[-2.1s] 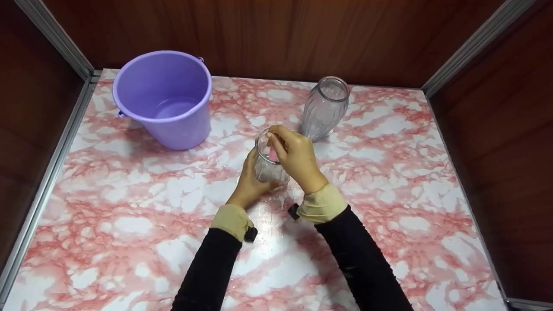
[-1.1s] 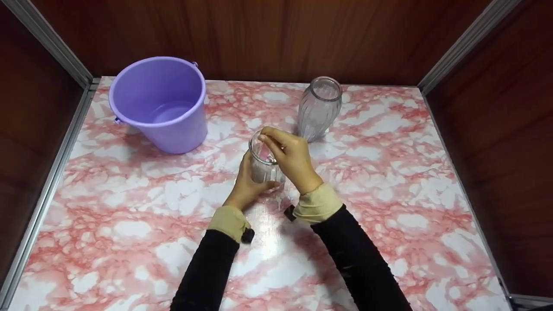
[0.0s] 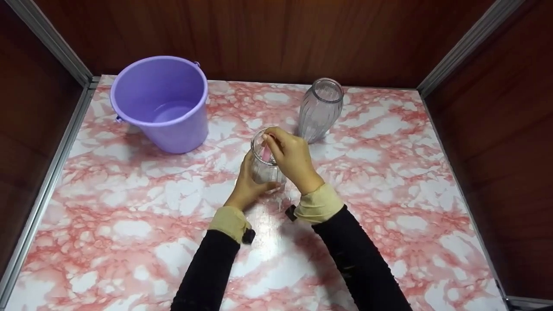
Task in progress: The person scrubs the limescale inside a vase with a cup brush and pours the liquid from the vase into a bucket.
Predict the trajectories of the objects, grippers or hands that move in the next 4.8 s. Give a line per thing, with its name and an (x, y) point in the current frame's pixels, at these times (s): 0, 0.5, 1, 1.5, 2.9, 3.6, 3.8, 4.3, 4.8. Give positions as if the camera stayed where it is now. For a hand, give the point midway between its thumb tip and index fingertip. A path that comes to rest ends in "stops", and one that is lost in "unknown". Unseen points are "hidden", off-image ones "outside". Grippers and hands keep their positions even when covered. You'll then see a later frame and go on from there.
cup brush with pink handle and white sponge head: (267, 155) (267, 155) (266, 154) (270, 153) (302, 142) (306, 142) (310, 143) (325, 142) (328, 144)
right hand: (269, 133) (270, 133) (269, 133) (280, 130) (352, 122) (354, 126) (361, 126) (382, 126) (387, 127)

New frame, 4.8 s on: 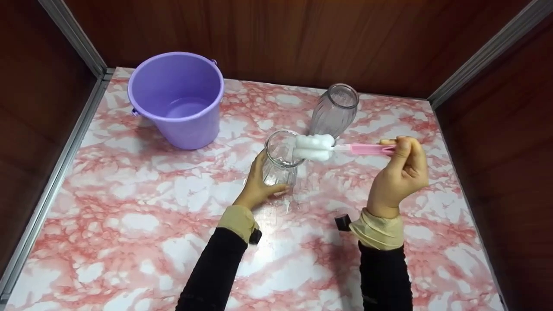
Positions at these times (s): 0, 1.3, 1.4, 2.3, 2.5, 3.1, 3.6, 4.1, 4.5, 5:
cup brush with pink handle and white sponge head: (345, 149) (372, 168) (372, 169) (361, 183) stops
right hand: (404, 137) (421, 165) (422, 168) (397, 179) (393, 178) (379, 169) (327, 165) (290, 175) (288, 172) (287, 171)

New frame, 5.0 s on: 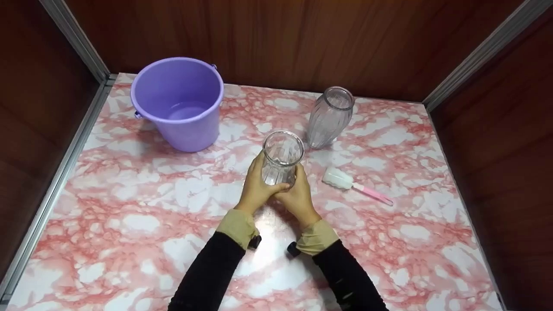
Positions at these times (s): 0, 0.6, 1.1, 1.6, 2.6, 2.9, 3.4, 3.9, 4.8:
clear glass vase with flared rim: (280, 162) (268, 157) (260, 148) (252, 138) (236, 119) (233, 115) (231, 112) (230, 107) (222, 102)
left hand: (281, 164) (273, 159) (268, 149) (255, 136) (233, 120) (231, 117) (229, 115) (228, 112) (224, 109)
right hand: (285, 172) (281, 168) (287, 162) (289, 154) (280, 132) (276, 126) (271, 119) (269, 113) (256, 101)

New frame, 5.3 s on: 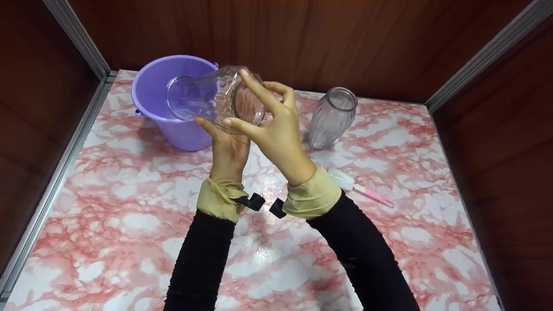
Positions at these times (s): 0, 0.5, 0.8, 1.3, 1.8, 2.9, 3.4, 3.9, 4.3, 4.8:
clear glass vase with flared rim: (219, 99) (221, 98) (222, 102) (227, 112) (246, 130) (308, 156) (339, 156) (365, 151) (368, 145) (365, 137)
left hand: (218, 109) (214, 103) (216, 104) (224, 113) (245, 128) (308, 158) (334, 154) (361, 145) (365, 143) (365, 151)
right hand: (239, 95) (245, 93) (251, 98) (270, 119) (277, 144) (309, 161) (337, 156) (361, 149) (364, 143) (368, 138)

